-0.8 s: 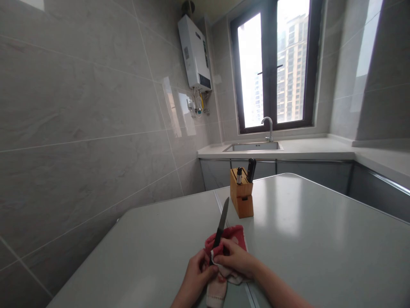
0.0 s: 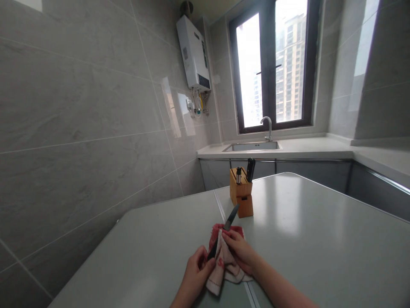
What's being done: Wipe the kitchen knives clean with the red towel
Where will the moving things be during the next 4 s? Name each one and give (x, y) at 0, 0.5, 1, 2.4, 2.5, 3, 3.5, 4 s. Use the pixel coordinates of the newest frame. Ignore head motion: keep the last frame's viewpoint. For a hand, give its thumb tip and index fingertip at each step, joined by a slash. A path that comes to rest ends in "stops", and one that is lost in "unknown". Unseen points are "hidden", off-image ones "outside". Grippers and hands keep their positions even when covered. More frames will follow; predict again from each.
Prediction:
left hand: (215, 257)/(206, 265) (216, 258)/(212, 266) (219, 263)/(217, 268) (216, 259)/(219, 249) (216, 259)/(220, 247) (218, 262)/(221, 260) (214, 256)/(218, 267) (209, 252)/(217, 265)
right hand: (223, 234)/(220, 234) (224, 232)/(221, 234) (220, 245)/(217, 239) (217, 249)/(212, 242) (217, 250)/(212, 243) (217, 258)/(214, 249) (218, 247)/(215, 239) (225, 231)/(223, 232)

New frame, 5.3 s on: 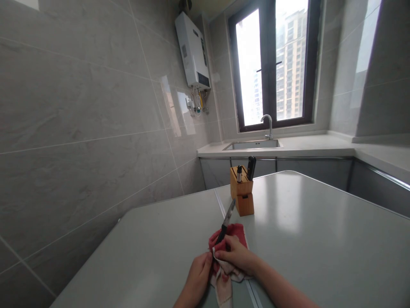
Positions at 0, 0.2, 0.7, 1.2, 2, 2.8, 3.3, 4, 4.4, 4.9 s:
left hand: (212, 252)/(214, 269) (212, 251)/(215, 267) (212, 252)/(216, 269) (211, 249)/(213, 269) (208, 248)/(208, 261) (207, 248)/(210, 266) (214, 256)/(218, 264) (209, 249)/(209, 263) (206, 247)/(206, 261) (202, 245)/(202, 258)
right hand: (217, 255)/(213, 242) (217, 258)/(213, 243) (216, 259)/(212, 243) (219, 245)/(216, 236) (223, 234)/(220, 233) (219, 246)/(218, 237) (217, 259)/(213, 241) (219, 236)/(216, 234) (221, 233)/(218, 234) (222, 232)/(220, 234)

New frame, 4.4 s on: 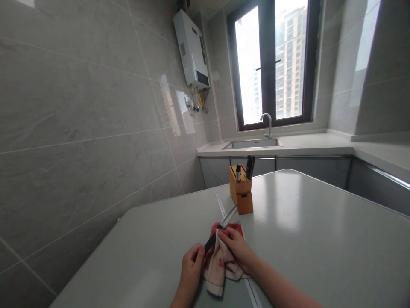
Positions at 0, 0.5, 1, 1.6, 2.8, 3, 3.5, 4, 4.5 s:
small black-handled knife: (220, 228) (216, 225) (217, 225) (218, 225) (223, 226) (223, 227) (223, 228) (189, 208) (243, 149)
left hand: (205, 246)/(206, 259) (202, 244)/(202, 257) (203, 245)/(204, 257) (205, 246)/(206, 258) (210, 249)/(211, 259) (213, 251)/(212, 261) (211, 250)/(211, 258) (174, 229)/(175, 232) (224, 147)/(220, 156)

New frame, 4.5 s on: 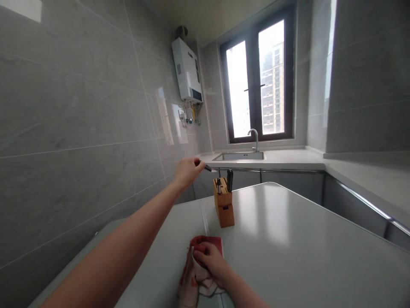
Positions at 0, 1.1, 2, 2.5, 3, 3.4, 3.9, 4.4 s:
small black-handled knife: (209, 169) (224, 177) (221, 176) stops
black-handled cleaver: (230, 181) (230, 181) (230, 180) (225, 164) (187, 164) (153, 189) (161, 225) (179, 243)
left hand: (203, 162)/(200, 170) (228, 171)/(222, 175) (235, 177)/(229, 170) (227, 145)/(225, 137) (165, 153)/(158, 146) (111, 199)/(98, 193) (120, 239)/(111, 231) (144, 261)/(144, 252)
right hand: (195, 253)/(196, 249) (195, 252)/(196, 251) (194, 253)/(196, 253) (194, 254)/(196, 253) (199, 248)/(197, 246) (203, 242)/(199, 240) (209, 238)/(207, 237) (211, 234)/(208, 235)

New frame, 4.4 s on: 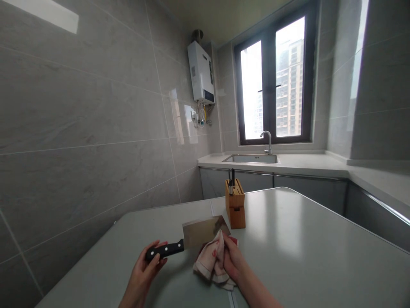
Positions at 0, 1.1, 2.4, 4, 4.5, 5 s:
red and cream towel: (215, 259) (217, 255) (216, 251) (215, 253) (220, 247) (224, 247)
black-handled cleaver: (191, 239) (201, 237) (200, 231) (196, 226) (203, 230) (207, 233)
left hand: (160, 251)/(159, 243) (184, 256)/(183, 260) (182, 252)/(181, 255) (180, 249)/(180, 252) (184, 252)/(184, 255) (187, 254)/(186, 258)
right hand: (223, 233)/(219, 234) (224, 237)/(223, 233) (222, 232)/(217, 232) (216, 250)/(213, 240) (227, 231)/(223, 233) (228, 230)/(223, 233)

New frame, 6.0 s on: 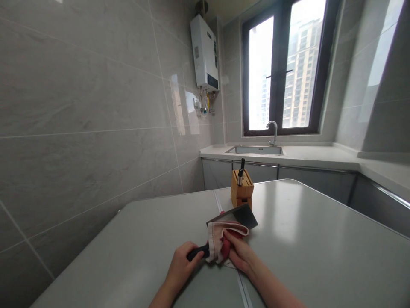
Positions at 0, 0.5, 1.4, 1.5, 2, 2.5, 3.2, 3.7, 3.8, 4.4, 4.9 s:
red and cream towel: (225, 240) (222, 244) (232, 232) (234, 233) (236, 231) (237, 231) (238, 231) (235, 234) (236, 233) (234, 236) (234, 236)
black-handled cleaver: (224, 228) (226, 227) (215, 232) (213, 233) (206, 233) stops
left hand: (202, 251)/(200, 254) (206, 257)/(203, 257) (188, 236)/(188, 245) (185, 235)/(185, 243) (175, 234)/(176, 239) (178, 235)/(179, 239) stops
right hand: (225, 231)/(222, 227) (220, 235)/(218, 230) (236, 219)/(235, 220) (238, 219)/(236, 219) (241, 218)/(237, 218) (238, 219)/(236, 217) (237, 219)/(235, 217) (233, 222)/(235, 219) (234, 221)/(235, 218) (231, 224)/(234, 221) (232, 226)/(234, 222)

